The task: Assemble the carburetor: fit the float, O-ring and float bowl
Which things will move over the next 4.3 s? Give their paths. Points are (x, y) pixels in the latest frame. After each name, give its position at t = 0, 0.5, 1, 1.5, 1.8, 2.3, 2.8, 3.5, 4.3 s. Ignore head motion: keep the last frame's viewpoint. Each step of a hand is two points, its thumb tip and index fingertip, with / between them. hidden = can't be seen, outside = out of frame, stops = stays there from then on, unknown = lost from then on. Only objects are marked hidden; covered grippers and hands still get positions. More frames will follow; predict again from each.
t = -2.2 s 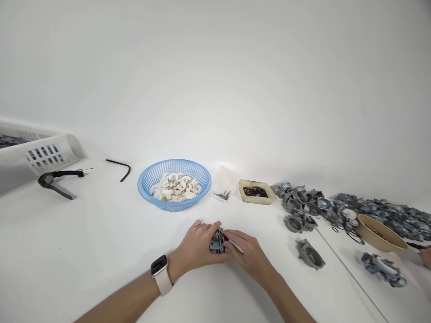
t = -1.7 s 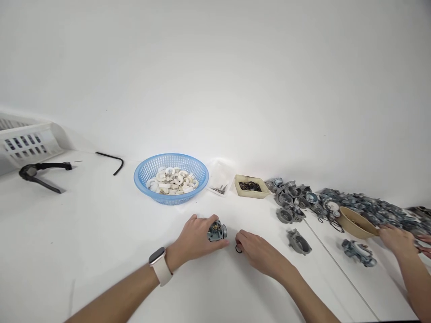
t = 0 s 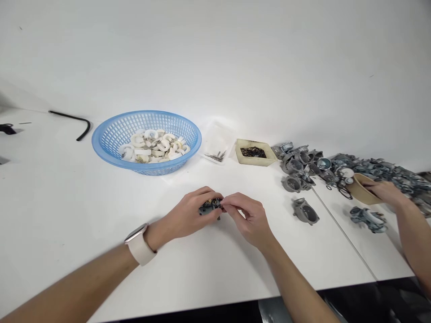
left hand: (219, 208)/(226, 201) (220, 209)/(225, 202) (220, 209)/(225, 202) (220, 206)/(225, 204) (218, 212)/(223, 205) (217, 218)/(225, 205) (217, 217)/(223, 199) (216, 218)/(217, 201) (214, 216)/(217, 202)

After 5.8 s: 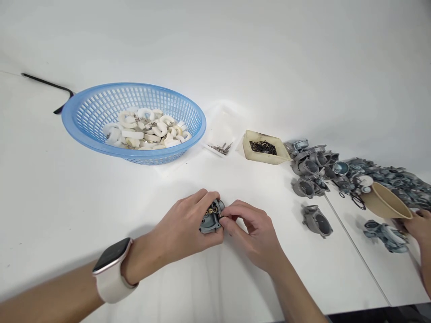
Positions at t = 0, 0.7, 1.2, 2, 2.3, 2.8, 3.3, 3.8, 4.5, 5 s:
small black rubber O-ring: (220, 214) (220, 213) (220, 214) (218, 210) (218, 209) (214, 214) (215, 218) (215, 218) (230, 211) (232, 202)
right hand: (225, 219)/(220, 223) (224, 220)/(220, 223) (224, 220)/(219, 223) (224, 220)/(215, 202) (222, 220)/(215, 200) (242, 213)/(248, 229) (312, 207)/(305, 264) (295, 231)/(280, 254) (234, 210)/(235, 217) (233, 204)/(234, 210)

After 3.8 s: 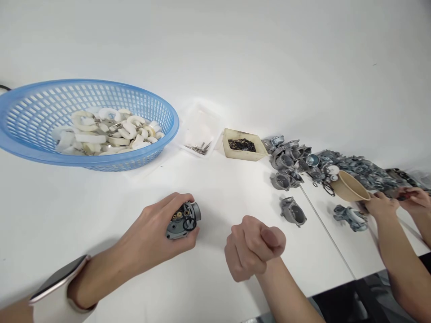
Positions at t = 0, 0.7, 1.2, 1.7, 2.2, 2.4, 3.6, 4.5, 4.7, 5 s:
small black rubber O-ring: (189, 223) (204, 214) (207, 204) (197, 220) (195, 218) hidden hidden hidden hidden hidden
clear plastic box of metal pins: (201, 130) (201, 130) (201, 130) (201, 130) (201, 130) (194, 137) (233, 238) (237, 291) (242, 293) (232, 289)
left hand: (191, 223)/(195, 203) (192, 229)/(196, 205) (195, 234)/(197, 206) (189, 226)/(190, 202) (193, 227)/(188, 202) (197, 228)/(187, 199) (191, 223)/(190, 200) (188, 220)/(190, 202) (186, 221)/(190, 203) (187, 229)/(192, 206)
right hand: (263, 228)/(255, 251) (206, 213)/(209, 220) (207, 206)/(209, 212) (198, 219)/(200, 226) (201, 161)/(200, 161) (198, 155)/(198, 155) (222, 230)/(213, 224) (211, 232)/(204, 237) (209, 230)/(206, 238) (195, 218)/(197, 223)

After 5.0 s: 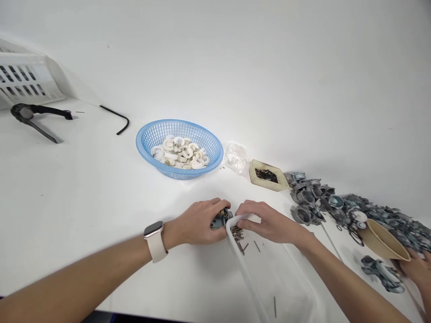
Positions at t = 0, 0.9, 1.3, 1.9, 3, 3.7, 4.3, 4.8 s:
clear plastic box of metal pins: (269, 269) (254, 269) (262, 270) (262, 271) (261, 273) (283, 249) (243, 187) (234, 180)
right hand: (239, 221)/(238, 226) (237, 216)/(235, 221) (233, 219)/(236, 220) (235, 218)/(236, 220) (233, 218)/(235, 219) (260, 209)/(254, 204) (236, 172)/(231, 167) (232, 166)/(234, 165)

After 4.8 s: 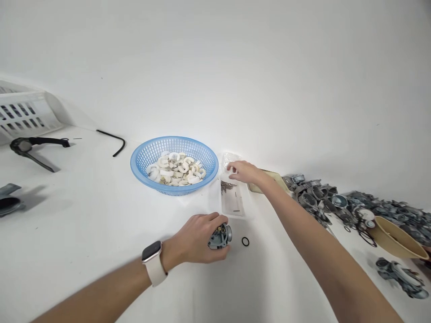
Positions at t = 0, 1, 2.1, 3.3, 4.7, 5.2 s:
grey carburetor body with brass jets: (220, 236) (221, 236) (221, 234) (230, 241) (230, 253) (230, 254)
clear plastic box of metal pins: (232, 190) (242, 188) (237, 170) stops
left hand: (226, 248)/(228, 227) (225, 247)/(228, 226) (227, 245)/(228, 225) (232, 248)/(233, 235) (238, 269)/(235, 247) (227, 264)/(235, 250)
right hand: (229, 177)/(230, 175) (239, 176)/(238, 171) (246, 195)/(236, 192) (241, 231)/(238, 234) (239, 245)/(237, 248) (232, 255)/(233, 247)

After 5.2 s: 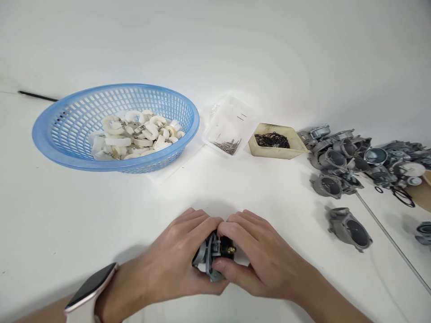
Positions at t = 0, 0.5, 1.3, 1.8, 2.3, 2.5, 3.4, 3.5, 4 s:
grey carburetor body with brass jets: (214, 254) (215, 259) (212, 260) (211, 262) (210, 234) (210, 228) (205, 230) (203, 231) (207, 231)
grey metal float bowl: (327, 185) (327, 185) (327, 185) (327, 185) (327, 185) (327, 185) (304, 205) (284, 215) (237, 223)
left hand: (212, 262)/(221, 246) (225, 280)/(222, 248) (214, 264)/(232, 238) (213, 266)/(232, 241) (223, 248)/(221, 216) (223, 244)/(222, 213) (202, 264)/(216, 200) (212, 268)/(216, 205) (216, 263)/(218, 219)
right hand: (214, 262)/(219, 243) (207, 271)/(228, 253) (204, 289)/(221, 249) (197, 286)/(220, 251) (378, 162)/(365, 176) (386, 169)/(377, 177) (309, 225)/(292, 195) (285, 236)/(276, 200) (230, 233)/(229, 208)

